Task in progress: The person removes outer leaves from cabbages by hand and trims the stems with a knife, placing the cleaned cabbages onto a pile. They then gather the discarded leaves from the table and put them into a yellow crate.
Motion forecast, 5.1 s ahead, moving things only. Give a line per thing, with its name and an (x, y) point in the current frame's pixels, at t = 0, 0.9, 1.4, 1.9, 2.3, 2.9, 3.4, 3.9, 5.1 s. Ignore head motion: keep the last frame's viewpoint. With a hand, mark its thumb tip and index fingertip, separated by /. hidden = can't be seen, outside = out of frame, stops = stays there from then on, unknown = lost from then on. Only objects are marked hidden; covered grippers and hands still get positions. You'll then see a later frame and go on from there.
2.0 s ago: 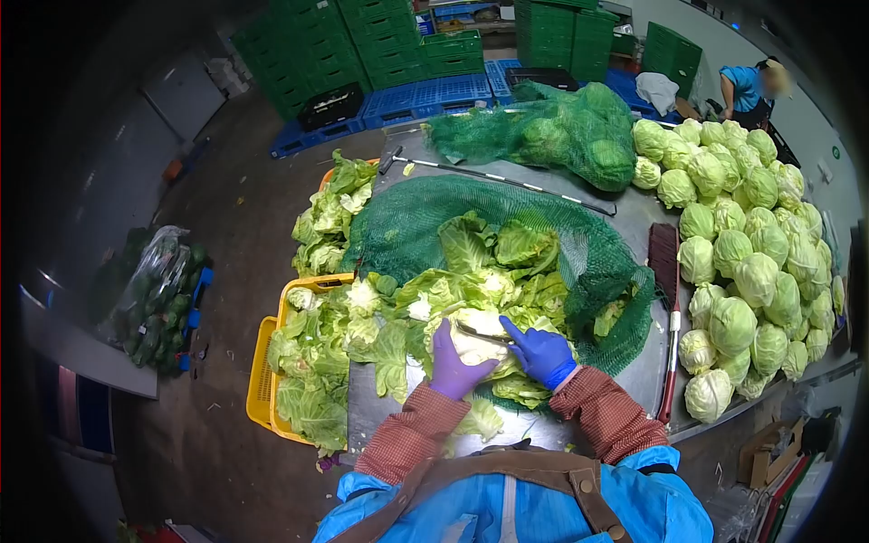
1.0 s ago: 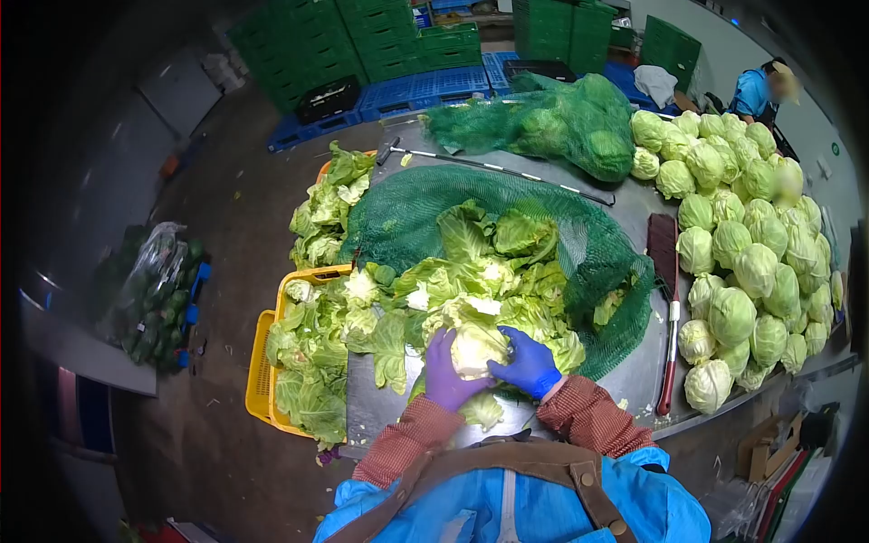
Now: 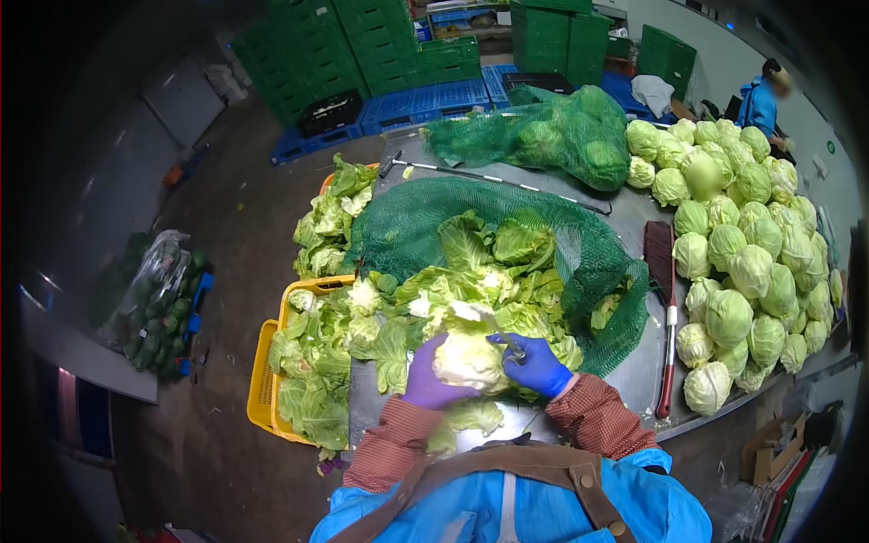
curved knife with wooden handle: (508, 345) (555, 305) (509, 342) (548, 310) (516, 335) (520, 321) (506, 335) (549, 322) (638, 307)
pale whitish cabbage: (468, 361) (460, 365) (455, 364) (454, 369) (465, 373) (457, 376) (466, 382) (413, 365) (638, 244)
bunch of loose cabbage leaves: hidden hidden hidden hidden hidden hidden hidden (486, 354) (506, 353)
left hand: (477, 390)/(445, 336) (469, 396)/(438, 340) (463, 388)/(433, 339) (449, 388)/(433, 342) (469, 406)/(447, 344) (454, 406)/(436, 345) (462, 414)/(450, 349) (443, 351)/(428, 328) (479, 365)/(468, 337)
right hand: (506, 362)/(494, 341) (527, 343)/(524, 340) (496, 366)/(506, 355) (522, 344)/(531, 333) (508, 367)/(514, 358) (503, 370)/(503, 352) (502, 372)/(496, 356) (541, 351)/(534, 339) (664, 267)/(641, 249)

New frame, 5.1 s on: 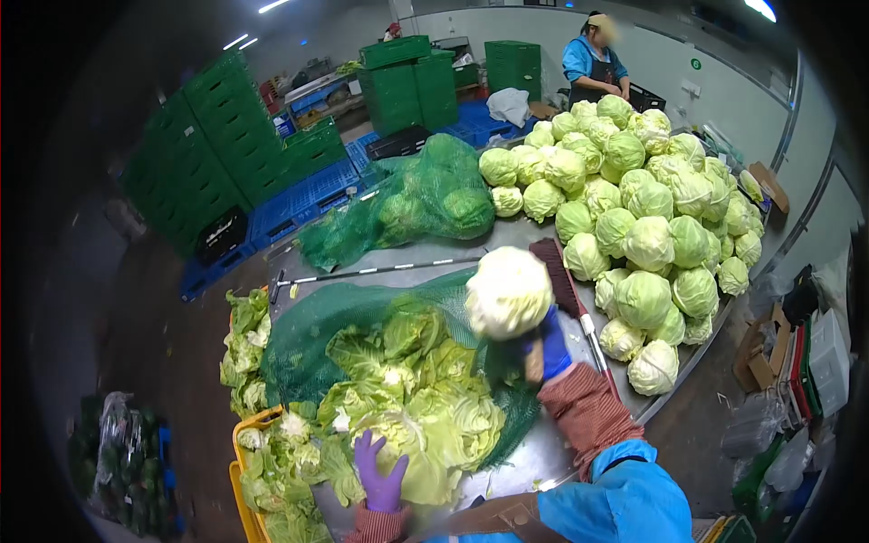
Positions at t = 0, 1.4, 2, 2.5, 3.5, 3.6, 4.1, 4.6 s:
curved knife with wooden handle: (534, 350) (557, 298) (571, 289) (585, 309) (613, 210) (612, 192) (595, 207) hidden
pale whitish cabbage: (509, 292) (589, 279) (568, 331) (577, 339) (593, 184) (602, 165) (562, 171) (562, 171)
left hand: (407, 461)/(385, 442) (394, 444)/(380, 428) (402, 443)/(385, 427) (406, 443)/(390, 427) (399, 437)/(386, 423) (396, 436)/(379, 421) (401, 424)/(386, 411) (474, 448)/(458, 401)
right hand: (544, 302)/(515, 294) (573, 275)/(554, 270) (556, 330)/(574, 289) (575, 350)/(589, 308) (607, 181)/(603, 186) (609, 159)/(610, 174) (594, 176)/(597, 178) (468, 336)/(455, 320)

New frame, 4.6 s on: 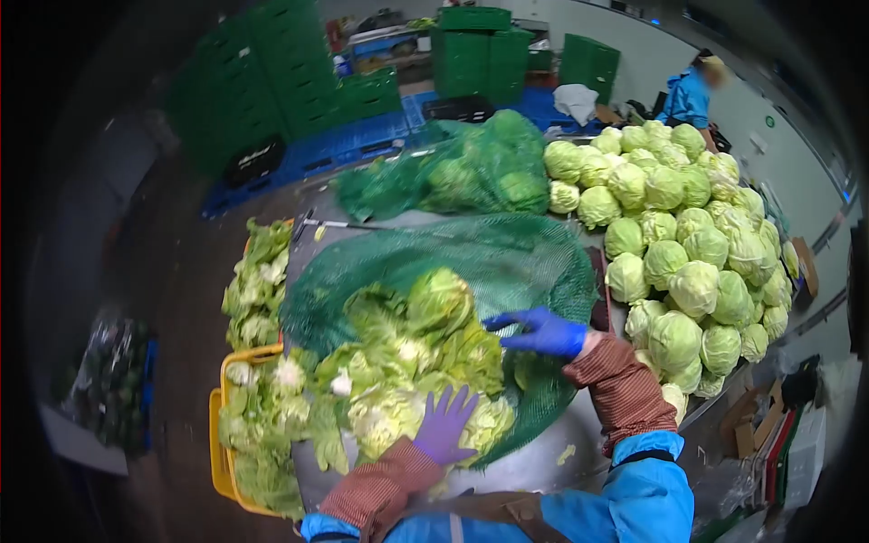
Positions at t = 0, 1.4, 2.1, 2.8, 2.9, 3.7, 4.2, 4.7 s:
curved knife with wooden handle: hidden (557, 373) (565, 360) (515, 418) (505, 432) (513, 426) (404, 431) (427, 422)
light green cabbage: (536, 376) (514, 407) (506, 421) (463, 432) (439, 439) (389, 434) (383, 424) (389, 425)
green mesh sack: (489, 276) (489, 276) (493, 309) (487, 316) stops
bunch of loose cabbage leaves: (421, 421) (251, 438) stops
left hand: (476, 448)/(474, 397) (488, 462)/(489, 433) (503, 463)/(503, 426) (459, 470)/(447, 432) (477, 474)/(461, 424) (408, 467)/(361, 413) (398, 451)/(353, 406) (403, 448)/(356, 408)
right hand: (508, 336)/(496, 314) (546, 387)/(542, 380) (550, 368)/(551, 374) (495, 427)/(502, 412) (486, 438)/(488, 418) (484, 447)/(486, 444) (427, 447)/(426, 433) (433, 430)/(430, 417)

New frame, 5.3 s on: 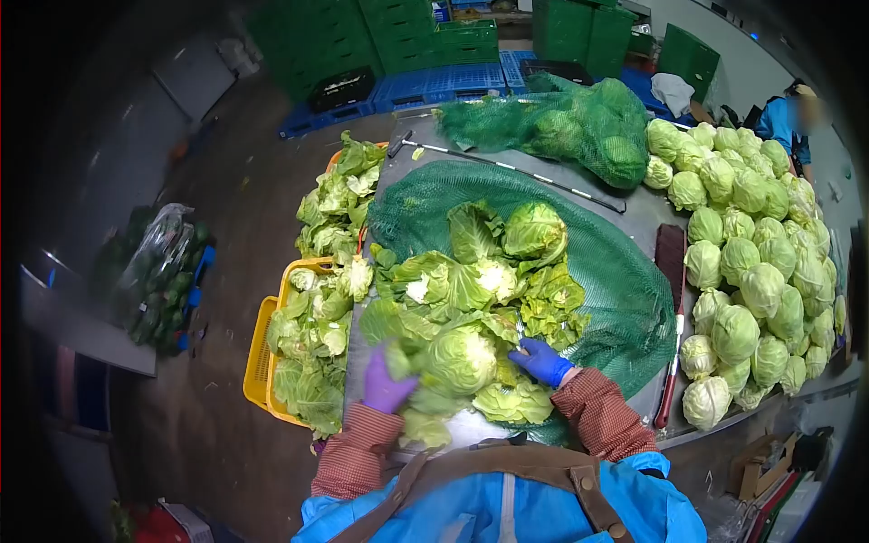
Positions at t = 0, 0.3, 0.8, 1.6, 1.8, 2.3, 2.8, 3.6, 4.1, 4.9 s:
curved knife with wooden handle: (517, 348) (524, 348) (519, 350) (483, 353) (488, 352) (500, 351) (514, 349) (516, 323) (542, 332) (542, 309)
light green cabbage: (462, 358) (463, 360) (437, 363) (447, 364) (453, 363) (452, 361) (477, 360) (488, 353) (485, 348) (481, 366)
left hand: (422, 376)/(386, 338) (472, 388)/(434, 341) (446, 394)/(403, 350) (424, 396)/(408, 364) (455, 388)/(426, 339) (460, 384)/(420, 346) (477, 395)/(446, 344) (478, 373)/(459, 328) (492, 376)/(455, 325) (480, 398)/(453, 340)
right hand: (511, 356)/(516, 355) (518, 358)/(525, 351) (511, 363)/(512, 353) (475, 362)/(479, 332) (475, 371)/(481, 338) (483, 358)/(487, 331) (498, 364)/(510, 331) (505, 351)/(519, 324) (532, 343)/(540, 323) (535, 318)/(540, 303)

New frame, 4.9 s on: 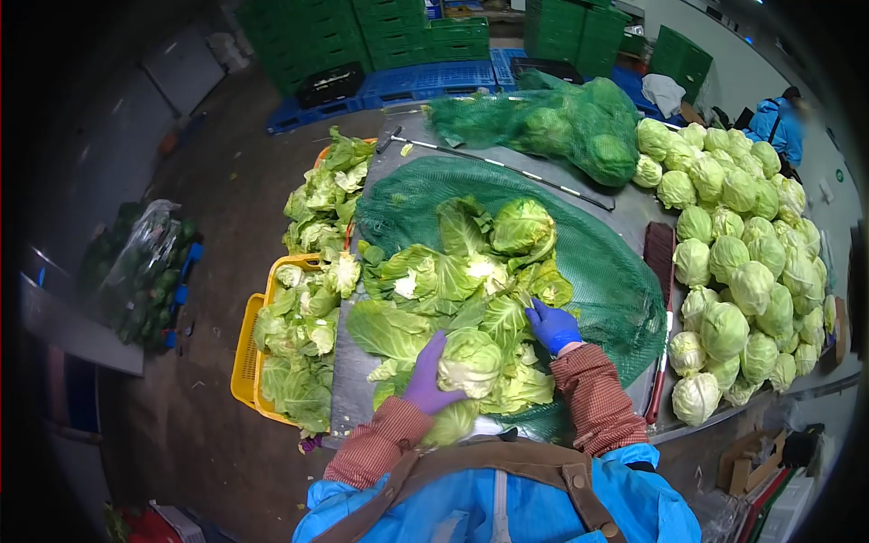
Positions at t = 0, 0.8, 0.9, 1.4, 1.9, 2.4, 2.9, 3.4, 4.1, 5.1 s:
curved knife with wooden handle: (531, 305) (517, 339) (520, 344) (513, 316) (481, 350) (494, 377) (586, 307) (610, 333) (638, 364) (616, 356)
light green cabbage: (470, 362) (467, 361) (482, 362) (461, 363) (436, 355) (457, 356) (412, 350) (497, 344) (644, 313) (610, 309)
left hand: (470, 394)/(442, 335) (476, 391)/(428, 343) (485, 396)/(442, 340) (474, 404)/(434, 353) (432, 364)/(413, 344) (428, 379)/(437, 345) (409, 352)/(427, 335) (448, 347)/(466, 324) (504, 370)/(523, 348) unknown
right hand: (524, 314)/(529, 299) (507, 373)/(514, 329) (501, 373)/(510, 322) (506, 345)/(518, 319) (481, 374)/(483, 330) (476, 384)/(477, 369) (559, 329)/(563, 316) (522, 376)/(532, 311) (675, 332)/(652, 311) (647, 318)/(620, 303)

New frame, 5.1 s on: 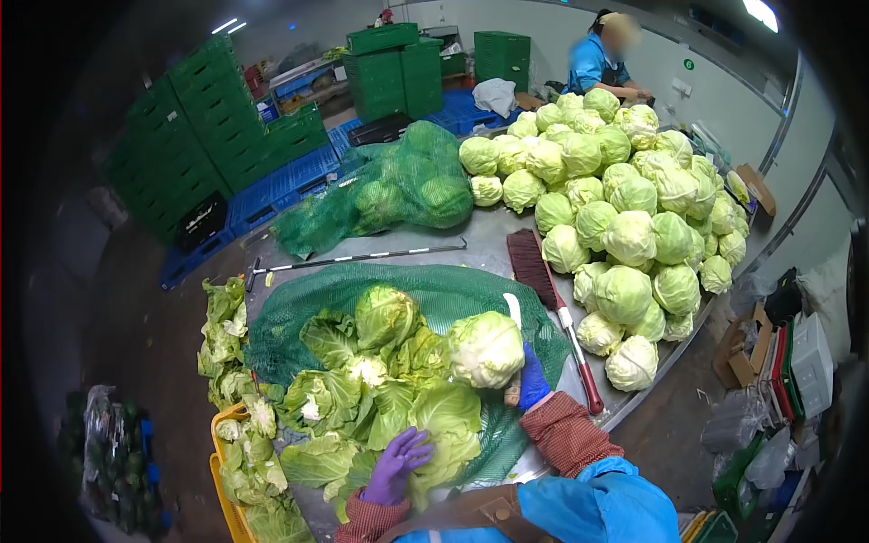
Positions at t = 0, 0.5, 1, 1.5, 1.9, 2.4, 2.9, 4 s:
curved knife with wooden handle: (513, 387) (541, 283) (620, 188) (606, 167) (599, 162) (558, 148) hidden (473, 391)
light green cabbage: (486, 349) (513, 264) (593, 160) (623, 141) (614, 143) stops
leafy green cabbage with brown blemish: (387, 316) (387, 316) (387, 316) (387, 316) (387, 316) (387, 316) (380, 313) (457, 457)
bunch of large green cabbage leaves: (424, 428) (424, 428) (424, 428) (424, 428) (424, 428) (424, 428) (403, 432) (272, 484)
right hand: (523, 340)/(494, 338) (543, 260)/(526, 267) (612, 157)/(605, 168) (606, 139)/(615, 142) (585, 154)/(599, 149) (545, 156)/(546, 148) (367, 322)/(363, 298) (452, 401)/(452, 378)

